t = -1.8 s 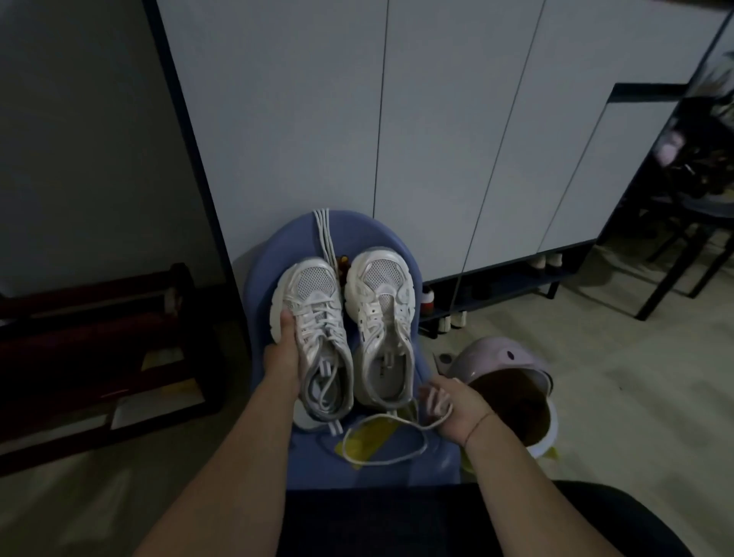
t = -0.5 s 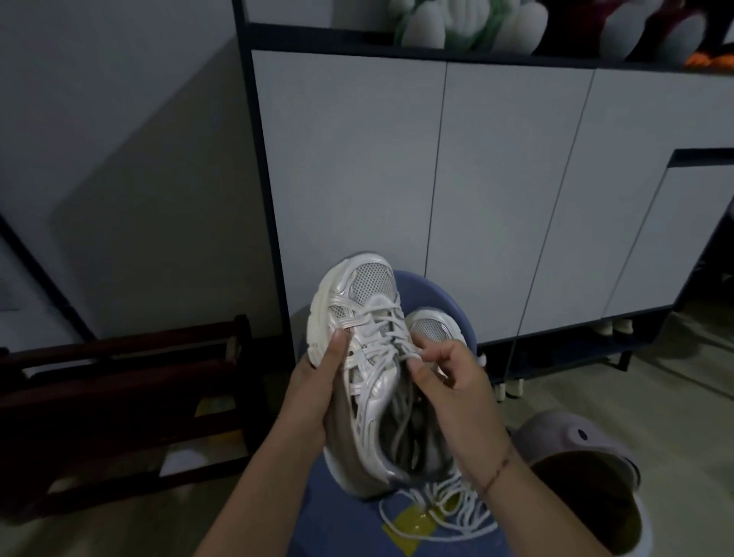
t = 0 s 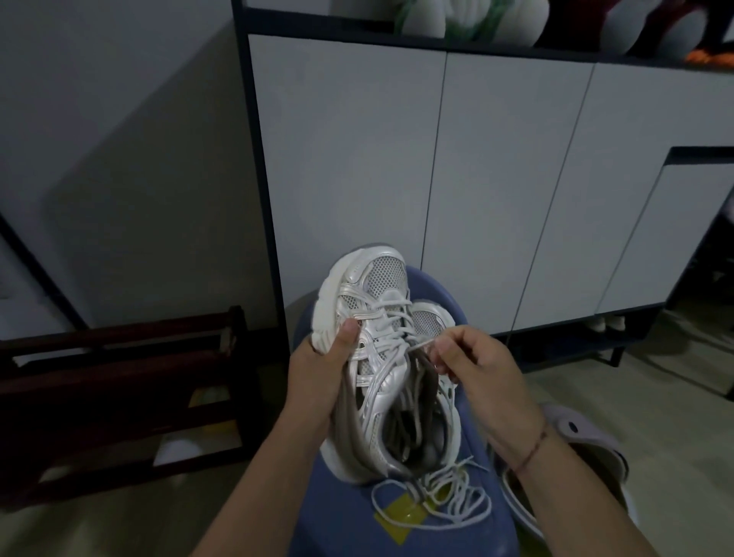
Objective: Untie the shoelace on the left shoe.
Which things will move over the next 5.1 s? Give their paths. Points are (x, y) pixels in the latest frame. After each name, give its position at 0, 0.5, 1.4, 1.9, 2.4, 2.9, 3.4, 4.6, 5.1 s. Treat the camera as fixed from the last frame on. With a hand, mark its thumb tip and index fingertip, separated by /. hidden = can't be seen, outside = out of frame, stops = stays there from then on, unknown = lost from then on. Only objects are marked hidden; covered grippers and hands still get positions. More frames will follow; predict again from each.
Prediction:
white sneaker shoelace: (407, 339) (410, 337) (423, 339) (425, 339) (426, 337) (434, 343) (430, 345) (423, 348) (430, 350)
right hand: (436, 334)/(431, 352) (432, 352)/(420, 340) (460, 330)/(458, 348) (437, 347)/(430, 349) (478, 322)/(458, 324) (499, 317)/(491, 321) (476, 327)/(463, 333) (450, 328)/(449, 348) (477, 313)/(483, 342)

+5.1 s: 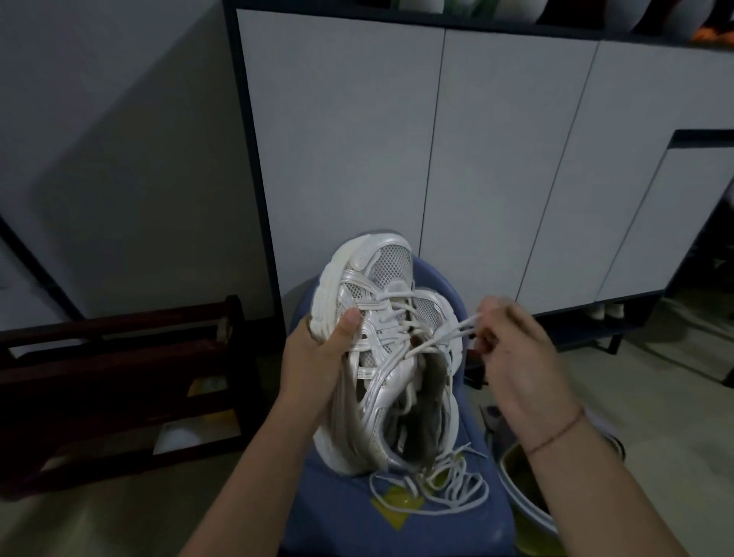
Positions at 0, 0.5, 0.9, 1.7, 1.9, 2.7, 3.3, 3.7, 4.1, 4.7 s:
white sneaker shoelace: (427, 336) (410, 343) (416, 342) (405, 347) (406, 343) (409, 337) (426, 342) (417, 330) (430, 330) (437, 324)
right hand: (475, 298)/(481, 327) (402, 349)/(424, 365) (436, 325)/(445, 335) (394, 365)/(415, 363) (410, 339)/(426, 360) (417, 345)/(425, 355) (448, 324)/(448, 341) (429, 344)/(427, 343) (477, 301)/(467, 317) (533, 302)/(515, 301)

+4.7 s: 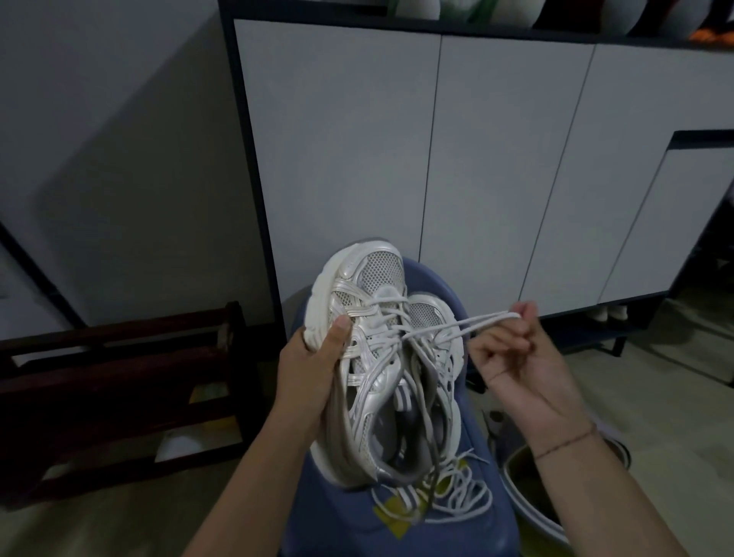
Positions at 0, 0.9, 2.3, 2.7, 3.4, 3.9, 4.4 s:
white and silver sneaker: (370, 364) (369, 361) (384, 384) (381, 384) (384, 376) (378, 369) (379, 380)
white sneaker shoelace: (436, 331) (411, 336) (411, 367) (407, 367) (417, 350) (421, 341) (408, 352)
left hand: (347, 317)/(348, 318) (343, 313)/(345, 313) (374, 330)/(363, 333) (372, 329)/(361, 331) (370, 324)/(361, 323) (364, 321)/(353, 325) (371, 328)/(359, 329)
right hand: (532, 308)/(514, 307) (442, 340)/(425, 339) (402, 382)/(415, 376) (398, 382)/(412, 376) (431, 335)/(426, 348) (457, 320)/(463, 336) (408, 345)/(422, 363)

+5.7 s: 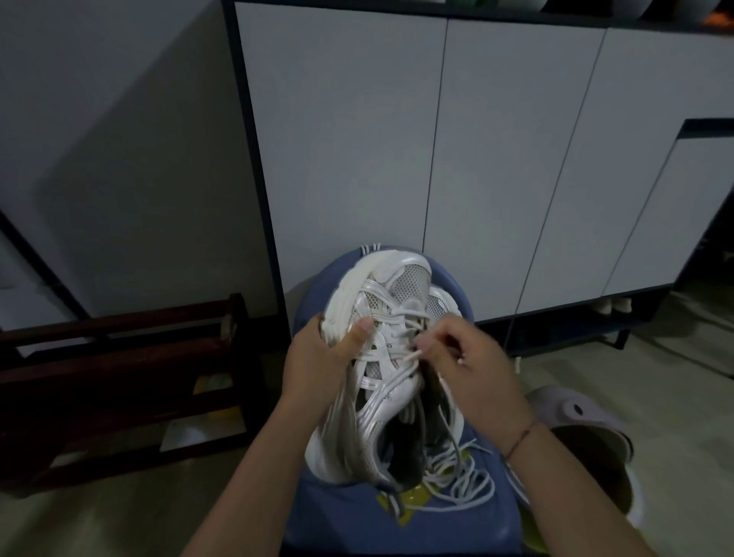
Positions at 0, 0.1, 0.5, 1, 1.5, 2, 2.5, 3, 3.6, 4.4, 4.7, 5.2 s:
white and silver sneaker: (377, 370) (371, 362) (377, 368) (374, 369) (376, 366) (378, 367) (380, 365) (387, 367) (395, 378) (389, 369) (386, 371) (385, 363)
white sneaker shoelace: (411, 343) (428, 336) (409, 343) (427, 334) (431, 340) (414, 337) (415, 336) (425, 335) (432, 342) (433, 331) (429, 332) (441, 320)
left hand: (368, 319)/(356, 318) (359, 314)/(350, 316) (367, 316)/(352, 319) (365, 319)/(352, 318) (365, 316)/(357, 315) (368, 316)/(358, 314) (368, 314)/(359, 314) (372, 317)/(366, 317) (380, 322)/(376, 323) (370, 315)/(363, 320) (369, 317)/(363, 323) (360, 311)/(360, 316)
right hand: (413, 333)/(429, 354) (464, 305)/(469, 330) (407, 349)/(422, 354) (457, 315)/(463, 329) (473, 300)/(481, 327) (421, 334)/(424, 348) (418, 342)/(426, 346) (433, 328)/(438, 342) (434, 349)/(440, 332) (458, 305)/(460, 331) (448, 329)/(432, 333) (490, 295)/(492, 320)

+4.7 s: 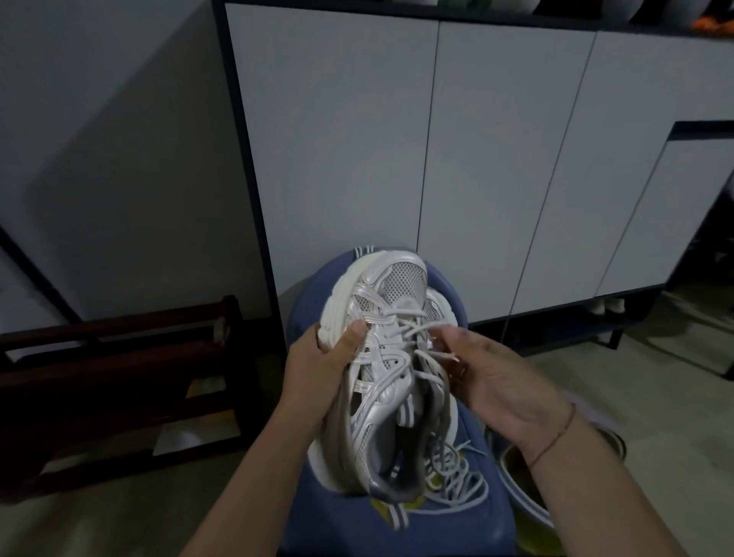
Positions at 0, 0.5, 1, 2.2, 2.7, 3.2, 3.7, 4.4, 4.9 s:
white and silver sneaker: (378, 373) (377, 366) (375, 367) (366, 359) (369, 360) (374, 368) (356, 356) (376, 382) (372, 376)
white sneaker shoelace: (421, 334) (433, 322) (423, 325) (439, 322) (432, 324) (420, 330) (448, 343) (405, 354) (417, 342)
left hand: (361, 319)/(355, 326) (352, 313)/(352, 318) (352, 314)/(351, 317) (341, 310)/(345, 315) (344, 311)/(348, 315) (353, 317)/(349, 321) (334, 307)/(331, 316) (374, 330)/(356, 332) (363, 323)/(353, 330)
right hand: (440, 331)/(424, 335) (481, 296)/(483, 322) (428, 326)/(419, 340) (508, 293)/(502, 305) (483, 308)/(481, 311) (435, 323)/(426, 330) (465, 322)/(461, 343) (388, 367)/(416, 375) (425, 325)/(425, 353)

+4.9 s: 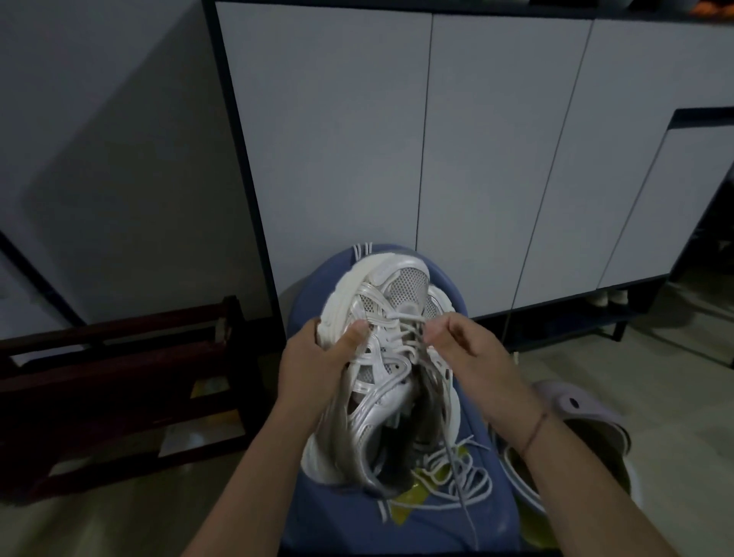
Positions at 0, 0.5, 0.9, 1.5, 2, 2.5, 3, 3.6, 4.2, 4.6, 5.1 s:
white sneaker shoelace: (415, 338) (425, 328) (404, 340) (408, 338) (432, 329) (407, 340) (407, 341) (427, 336) (429, 329) (412, 328) (415, 326)
left hand: (362, 320)/(352, 327) (354, 315)/(346, 324) (366, 322)/(352, 335) (364, 320)/(351, 329) (348, 315)/(337, 321) (362, 322)/(349, 328) (362, 322)/(350, 329) (368, 324)/(355, 331) (366, 319)/(354, 324) stops
right hand: (423, 321)/(424, 349) (462, 297)/(464, 318) (392, 343)/(408, 356) (415, 328)/(420, 339) (486, 296)/(487, 314) (407, 331)/(417, 346) (396, 343)/(411, 347) (452, 304)/(452, 321) (462, 301)/(470, 323) (413, 330)/(422, 335) (422, 323)/(422, 334)

